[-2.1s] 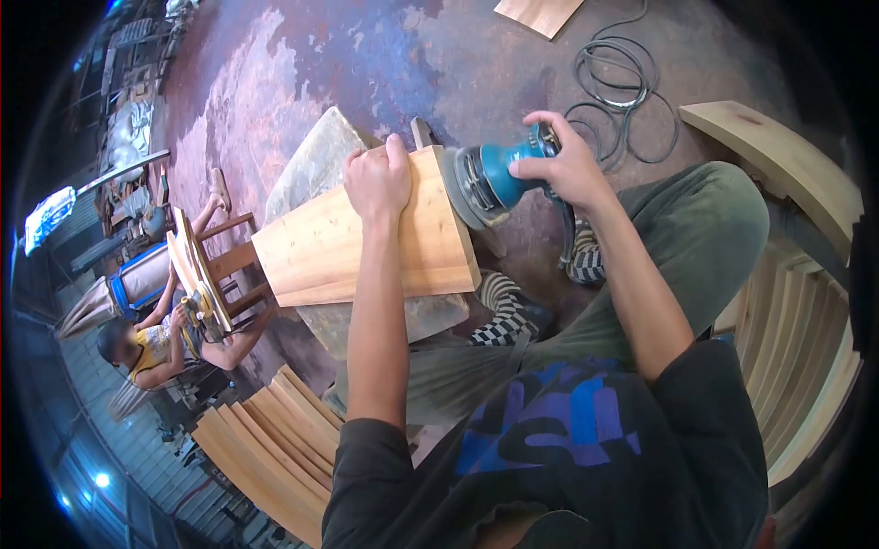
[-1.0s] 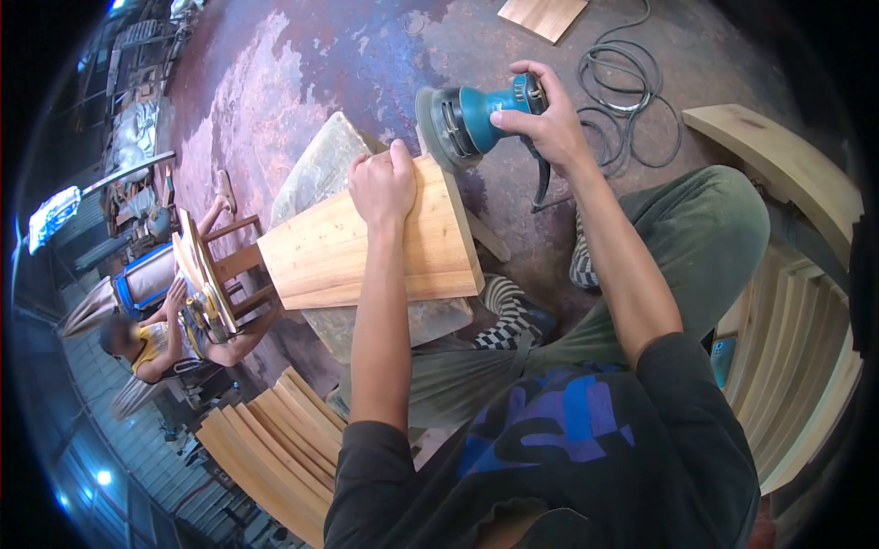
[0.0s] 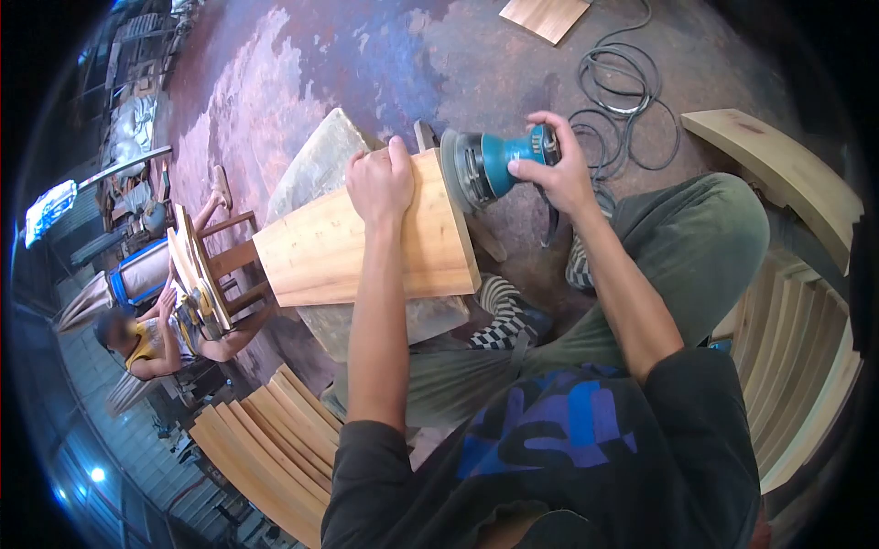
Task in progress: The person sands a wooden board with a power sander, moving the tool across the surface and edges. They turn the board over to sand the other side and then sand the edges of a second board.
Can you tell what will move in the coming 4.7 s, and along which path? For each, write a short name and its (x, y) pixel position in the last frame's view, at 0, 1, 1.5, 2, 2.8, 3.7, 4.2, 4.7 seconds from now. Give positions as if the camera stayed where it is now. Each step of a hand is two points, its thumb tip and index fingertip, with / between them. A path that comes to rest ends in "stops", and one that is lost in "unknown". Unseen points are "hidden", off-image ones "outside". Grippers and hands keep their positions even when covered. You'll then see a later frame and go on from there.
teal orbital power sander: (496, 163) (500, 177) (501, 173) (507, 198) (504, 186) (511, 212) stops
wide light wooden board: (367, 237) (364, 239) (353, 251) (342, 261) (330, 255) stops
left hand: (395, 134)/(400, 159) (396, 134)/(399, 160) (394, 134)/(397, 158) (462, 290)/(420, 225) (429, 251)/(402, 207) stops
right hand: (512, 159)/(529, 114) (512, 174)/(529, 127) (509, 170)/(525, 122) (514, 190)/(530, 145) (507, 173)/(514, 135) (514, 210)/(524, 165) stops

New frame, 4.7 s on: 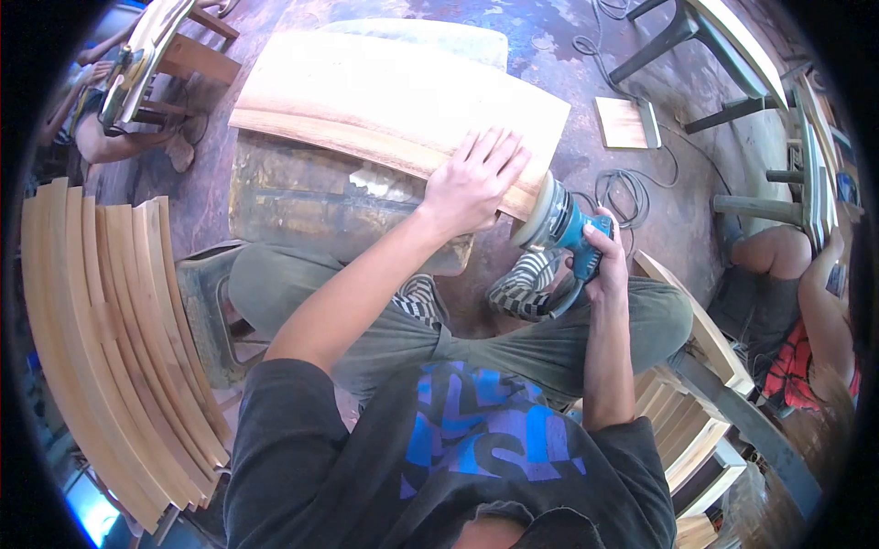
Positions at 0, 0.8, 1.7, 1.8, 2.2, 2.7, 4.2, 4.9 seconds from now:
teal orbital power sander: (566, 224) (565, 213) (564, 224) (563, 224) (567, 212) (568, 206) (575, 206) (571, 199)
wide light wooden board: (401, 114) (460, 117) (481, 126) (483, 125) (486, 128) (488, 127) (481, 124) (473, 121)
right hand: (588, 224)/(595, 205) (581, 214)/(601, 196) (578, 228)/(597, 208) (578, 227)/(597, 207) (581, 216)/(598, 197) (586, 209)/(599, 188) (586, 217)/(606, 196) (591, 203)/(606, 182)

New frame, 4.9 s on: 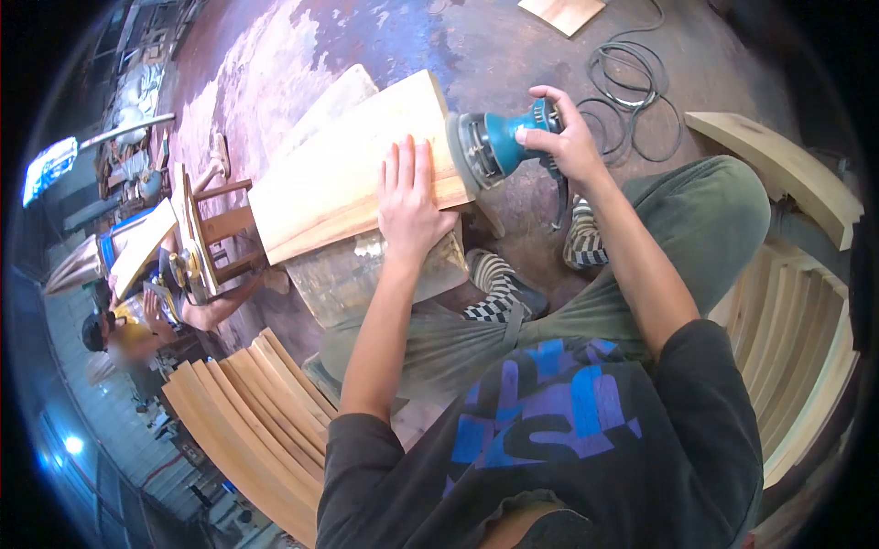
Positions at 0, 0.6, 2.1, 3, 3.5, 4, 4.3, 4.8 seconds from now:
teal orbital power sander: (503, 144) (509, 163) (513, 157) (522, 207) (520, 187) (519, 181) (515, 180) (532, 224)
wide light wooden board: (360, 170) (332, 199) (339, 185) (373, 167) (375, 164) (372, 163) (371, 162) (378, 165)
right hand: (518, 133)/(531, 93) (512, 145)/(527, 119) (520, 148)/(537, 111) (540, 191)/(546, 148) (538, 180)/(544, 134) (538, 174)/(543, 130) (533, 169)/(540, 128) (546, 207)/(550, 160)

